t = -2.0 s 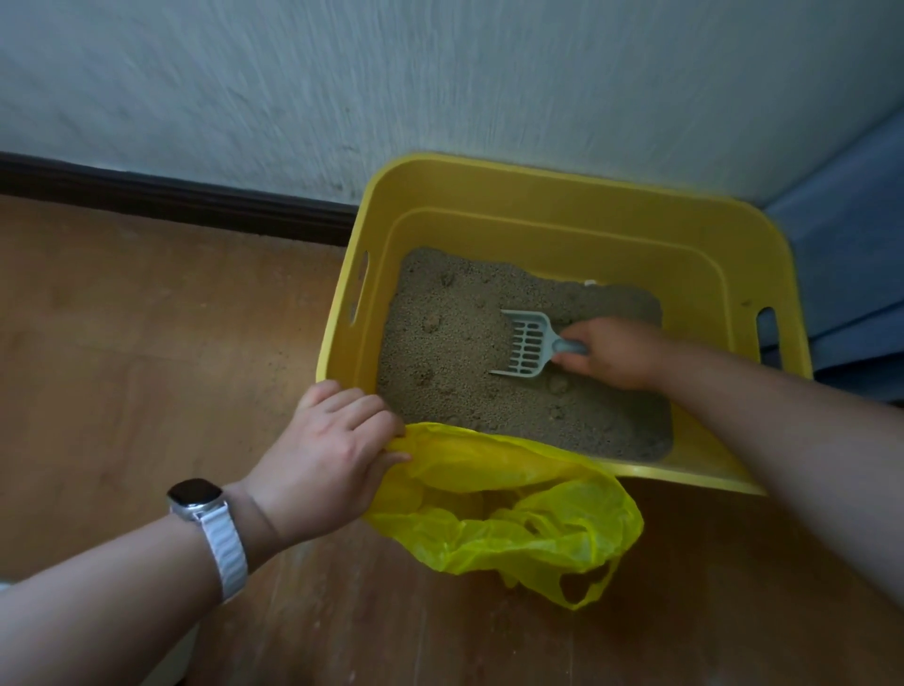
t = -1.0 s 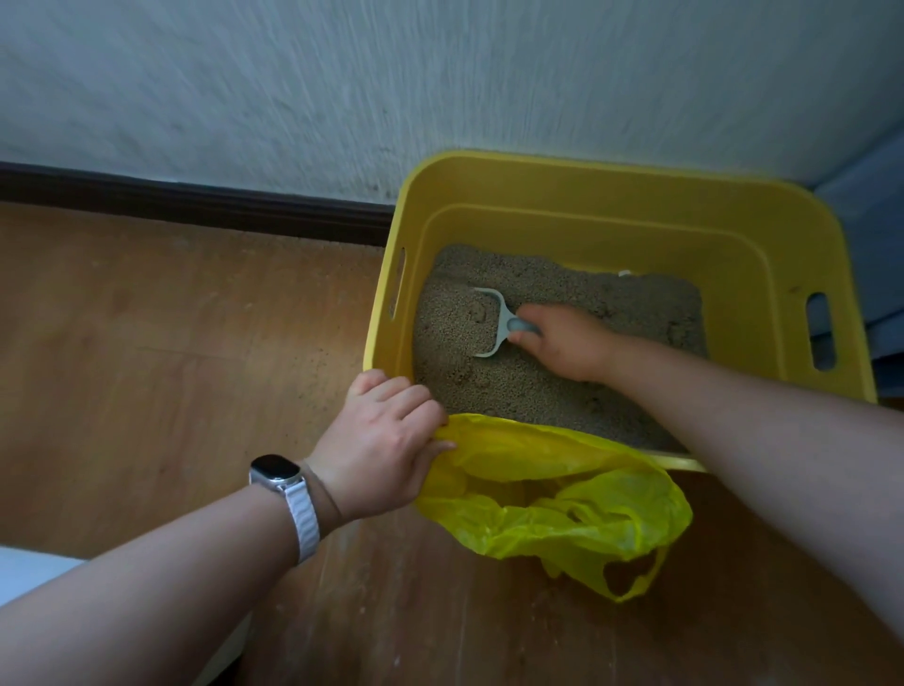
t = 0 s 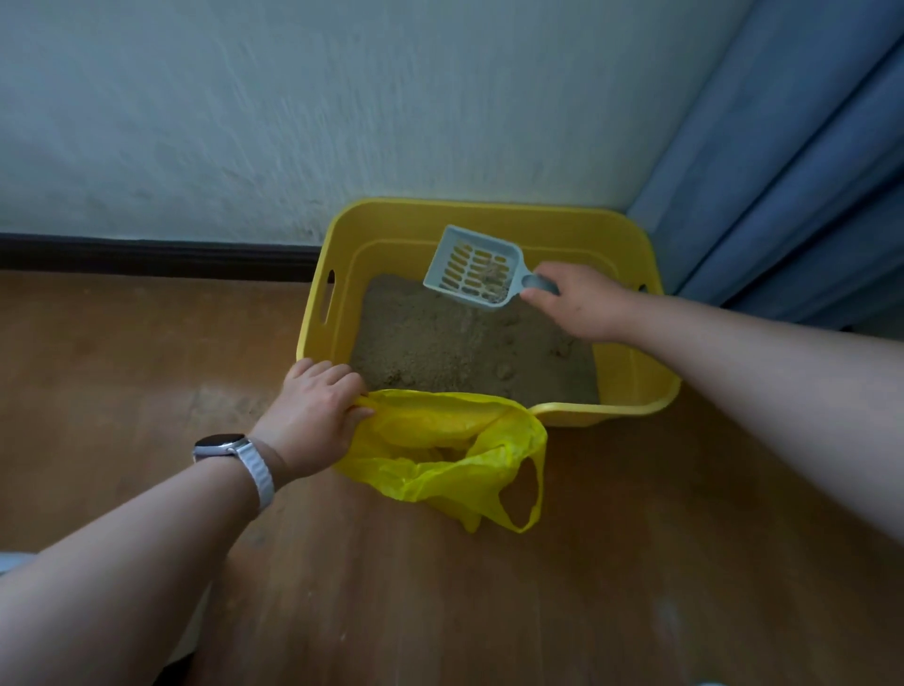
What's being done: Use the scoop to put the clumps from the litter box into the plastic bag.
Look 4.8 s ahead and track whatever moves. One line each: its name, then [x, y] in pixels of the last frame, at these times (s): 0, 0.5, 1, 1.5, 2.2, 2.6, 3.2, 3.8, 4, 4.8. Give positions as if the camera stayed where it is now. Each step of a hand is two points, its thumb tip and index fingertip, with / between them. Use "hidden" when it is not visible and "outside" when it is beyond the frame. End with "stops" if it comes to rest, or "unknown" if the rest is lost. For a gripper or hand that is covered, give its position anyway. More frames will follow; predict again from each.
light blue slotted litter scoop: [484, 270] [507, 295] [491, 299] [461, 318] [436, 406] [442, 395] [529, 325] [553, 357] [514, 368] [433, 379]
right hand: [521, 288]/[532, 299] [544, 319]/[554, 329] [529, 317]/[542, 330] [505, 338]/[521, 345] [496, 397]/[507, 385] [502, 400]/[513, 384] [564, 332]/[570, 328] [576, 346]/[583, 344] [536, 363]/[540, 363] [442, 386]/[461, 390]

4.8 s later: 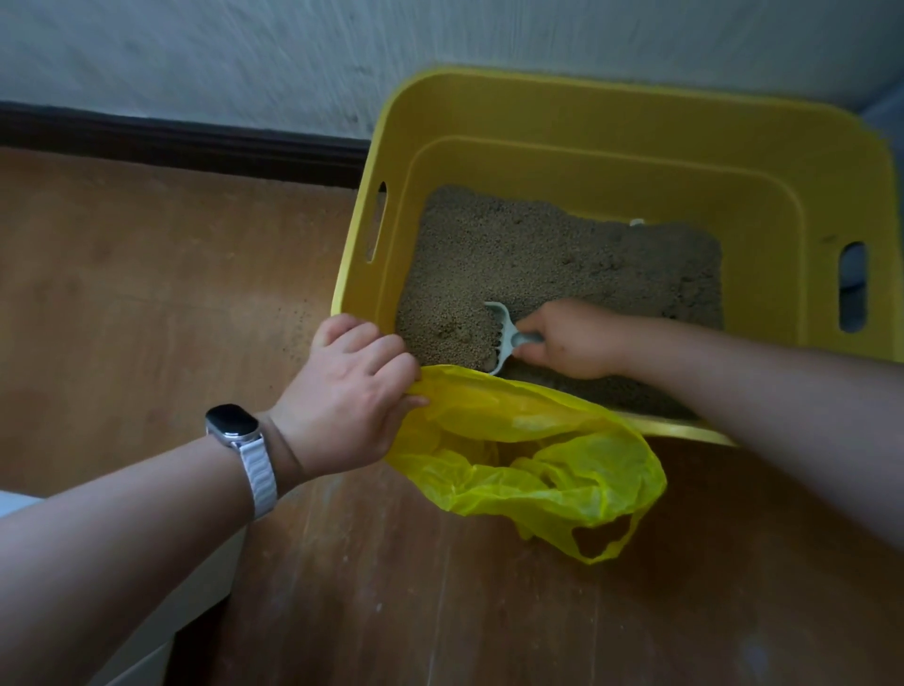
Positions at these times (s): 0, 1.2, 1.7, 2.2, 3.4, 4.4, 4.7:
light blue slotted litter scoop: [503, 338] [557, 239] [593, 209] [601, 240] [516, 406] [595, 314] [686, 358]
left hand: [426, 375]/[395, 373] [425, 390]/[401, 381] [422, 389]/[404, 379] [423, 389]/[407, 377] [426, 387]/[410, 374] [426, 391]/[411, 375] [431, 397]/[409, 380]
right hand: [514, 349]/[539, 358] [605, 277]/[603, 289] [647, 260]/[639, 276] [647, 283]/[632, 291] [615, 408]/[635, 391] [646, 345]/[669, 363] [737, 347]/[767, 365]

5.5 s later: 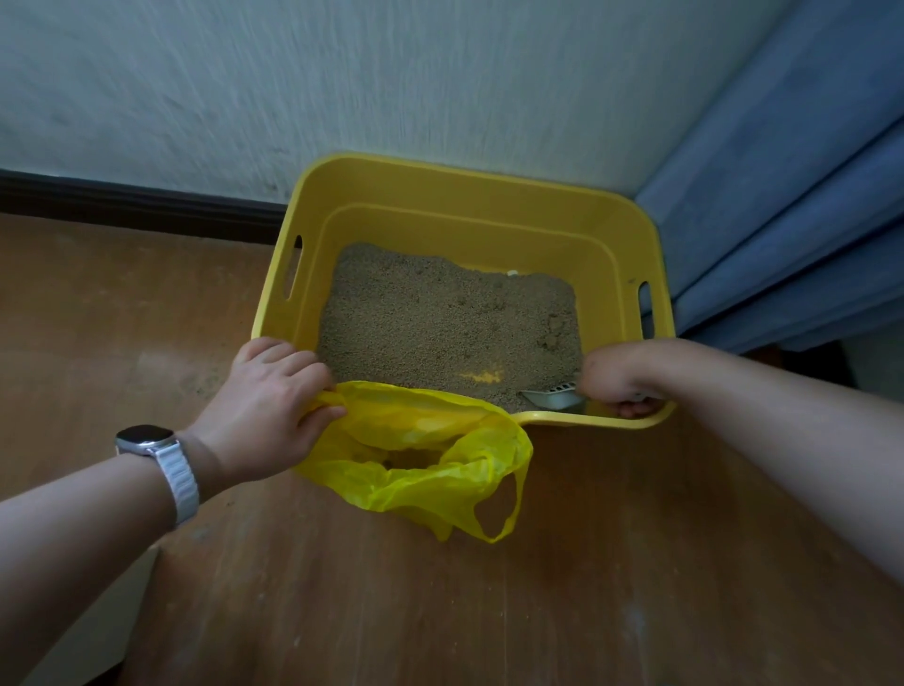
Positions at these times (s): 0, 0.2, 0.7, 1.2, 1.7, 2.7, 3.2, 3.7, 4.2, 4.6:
light blue slotted litter scoop: [555, 396] [555, 396] [548, 358] [550, 320] [536, 301] [450, 287] [397, 292] [373, 289] [473, 278] [485, 269]
right hand: [599, 385]/[603, 411] [599, 388]/[607, 413] [589, 386]/[584, 388] [578, 357]/[577, 360] [569, 322]/[566, 331] [464, 294]/[470, 292] [406, 303]/[417, 308] [409, 305]/[423, 312] [509, 302]/[522, 312] [528, 297]/[537, 308]

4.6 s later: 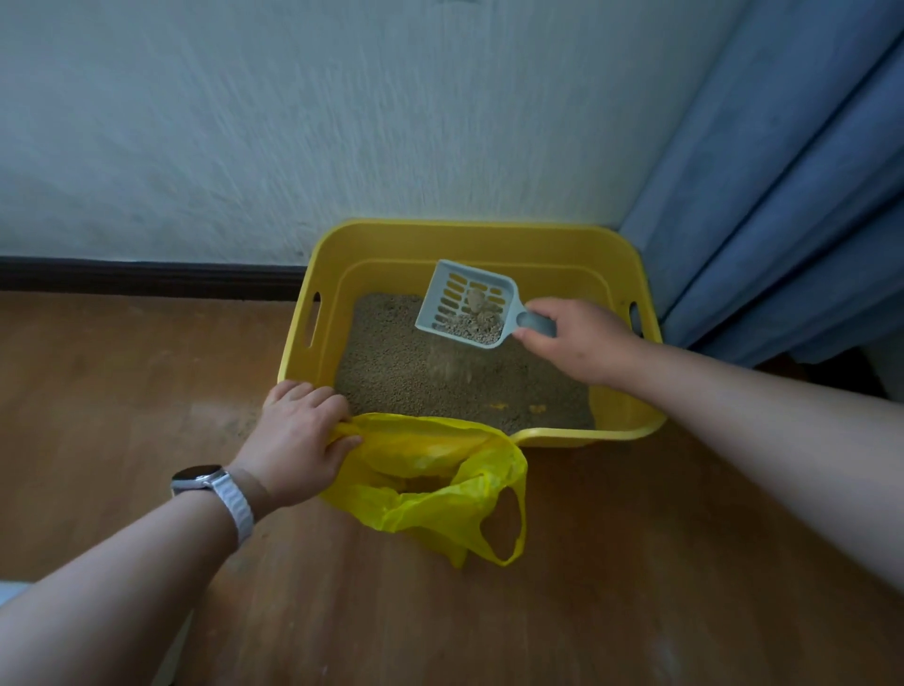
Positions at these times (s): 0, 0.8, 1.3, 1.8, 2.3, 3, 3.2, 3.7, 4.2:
light blue slotted litter scoop: [476, 307] [481, 309] [460, 342] [428, 426] [418, 450] [453, 379] [519, 348] [543, 356] [521, 345]
right hand: [516, 328]/[528, 338] [518, 334]/[526, 344] [501, 364]/[511, 368] [491, 429]/[499, 414] [477, 438]/[493, 427] [497, 393]/[507, 387] [544, 352]/[560, 353] [559, 348]/[571, 339] [544, 336]/[542, 328]

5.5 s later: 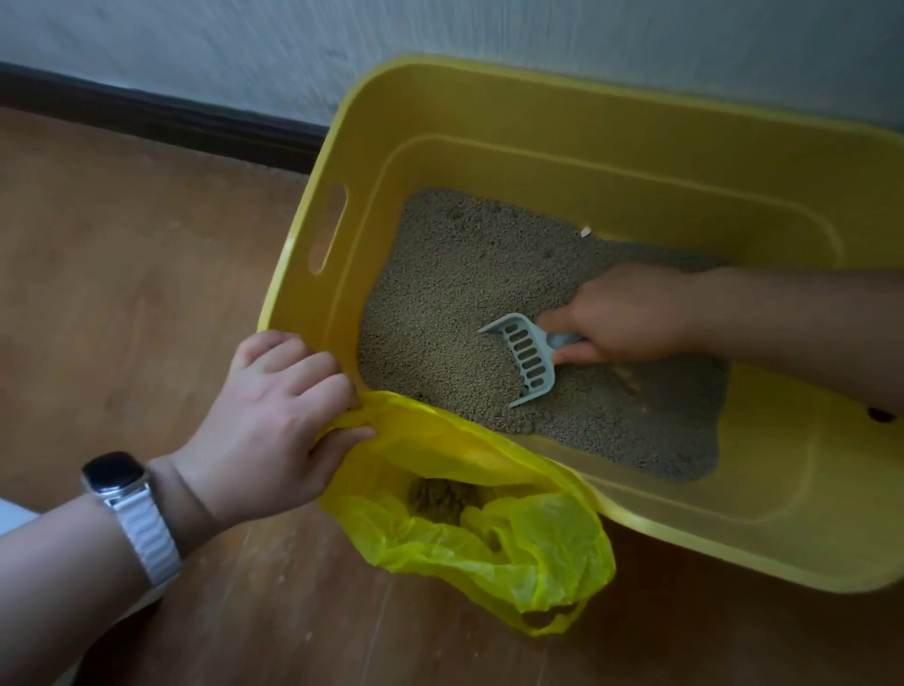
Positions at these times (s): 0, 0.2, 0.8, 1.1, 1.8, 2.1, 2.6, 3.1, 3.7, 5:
light blue slotted litter scoop: [527, 355] [521, 358] [470, 362] [451, 353] [472, 284] [500, 288] [543, 333] [481, 422] [445, 485] [524, 413]
left hand: [372, 410]/[338, 401] [376, 410]/[340, 400] [378, 412]/[342, 398] [378, 410]/[341, 398] [378, 415]/[341, 401] [379, 420]/[345, 400] [375, 428]/[341, 404] stops
right hand: [551, 355]/[558, 336] [546, 361]/[555, 346] [479, 372]/[496, 355] [463, 367]/[493, 363] [524, 316]/[546, 315] [548, 331]/[572, 341] [587, 366]/[623, 383] [591, 469]/[609, 428] [570, 502]/[612, 474] [612, 465]/[644, 473]

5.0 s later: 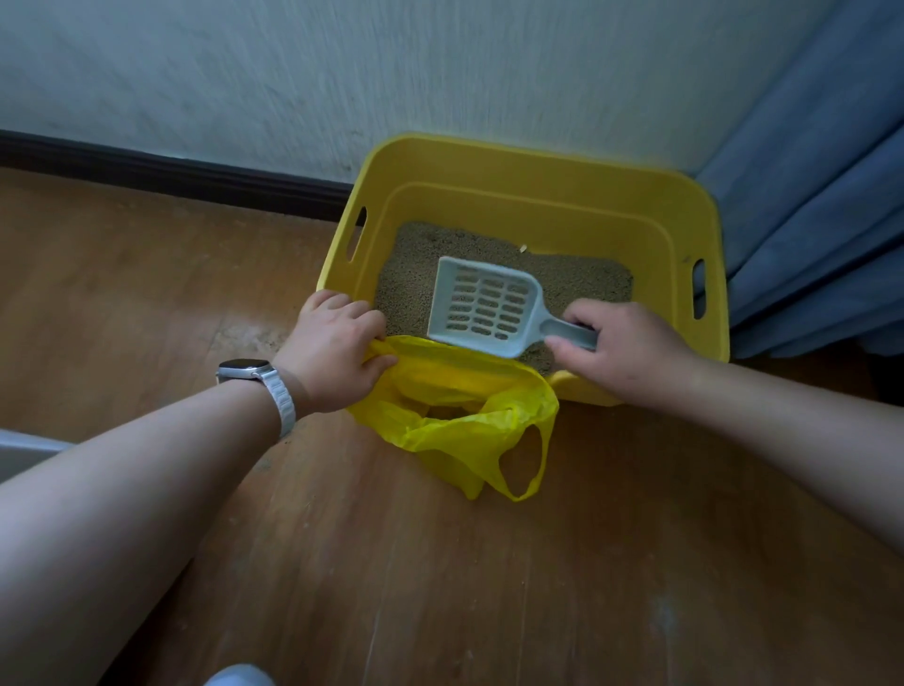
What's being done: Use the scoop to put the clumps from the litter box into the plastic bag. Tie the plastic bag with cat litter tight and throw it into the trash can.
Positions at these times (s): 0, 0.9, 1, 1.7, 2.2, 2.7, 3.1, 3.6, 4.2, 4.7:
light blue slotted litter scoop: [496, 310] [493, 339] [489, 337] [501, 332] stops
yellow plastic bag: [458, 410] [458, 409] [458, 410] [445, 410] [438, 410] [440, 402] [442, 411] [423, 326] [493, 355] [517, 370]
left hand: [394, 359]/[373, 346] [394, 359]/[371, 348] [396, 356]/[374, 347] [350, 350]/[325, 299] [329, 343]/[294, 303] [331, 329]/[304, 357] [329, 282]/[304, 326] [363, 140]/[370, 198] [511, 268]/[549, 283] [523, 232]/[558, 333]
right hand: [550, 340]/[569, 345] [514, 351]/[523, 368] [504, 357]/[513, 370] [515, 377]/[514, 358] [553, 447]/[557, 433] [546, 379]/[537, 376] [514, 376]/[504, 373] [553, 262]/[532, 235] [573, 220]/[559, 201] [586, 212]/[561, 198]

